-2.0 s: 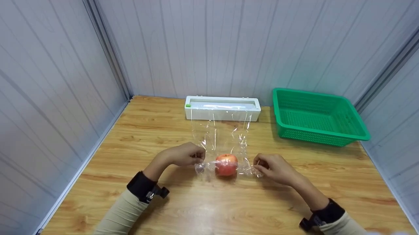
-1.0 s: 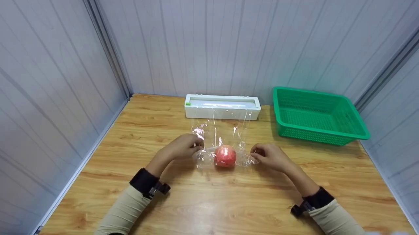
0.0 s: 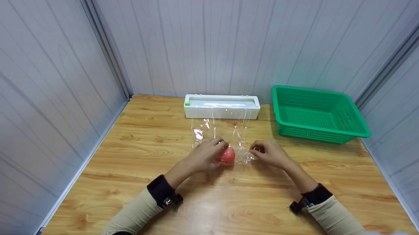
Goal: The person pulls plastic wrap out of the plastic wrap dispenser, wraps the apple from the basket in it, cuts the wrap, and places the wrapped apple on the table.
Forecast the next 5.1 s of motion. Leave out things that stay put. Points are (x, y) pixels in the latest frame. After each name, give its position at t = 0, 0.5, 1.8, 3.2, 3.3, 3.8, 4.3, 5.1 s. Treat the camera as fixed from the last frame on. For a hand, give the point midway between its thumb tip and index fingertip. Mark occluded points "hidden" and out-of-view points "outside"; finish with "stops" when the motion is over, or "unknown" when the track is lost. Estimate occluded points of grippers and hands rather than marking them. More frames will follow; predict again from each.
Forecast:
red apple: (225, 155) (223, 151) (221, 147) (222, 143) (222, 142) (222, 138) (222, 137) (221, 132)
sheet of clear plastic wrap: (223, 136) (222, 135) (221, 129) (222, 126) stops
left hand: (224, 154) (220, 149) (221, 139) (215, 137) (216, 137) (218, 137) (218, 136) (217, 131)
right hand: (248, 151) (246, 142) (224, 143) (220, 139) (220, 137) (220, 133) (220, 132) (223, 130)

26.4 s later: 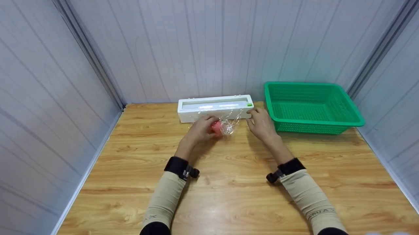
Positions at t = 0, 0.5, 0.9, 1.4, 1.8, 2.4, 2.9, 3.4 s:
red apple: (217, 129) (218, 134) (221, 145) stops
sheet of clear plastic wrap: (225, 124) (226, 130) (227, 139) (231, 144) (230, 143) (231, 141) (231, 144) (232, 145)
left hand: (217, 126) (219, 133) (222, 145) (224, 143) (224, 143) (222, 141) (220, 144) (219, 144)
right hand: (245, 114) (244, 118) (245, 122) (244, 123) (243, 123) (243, 124) (242, 135) (253, 147)

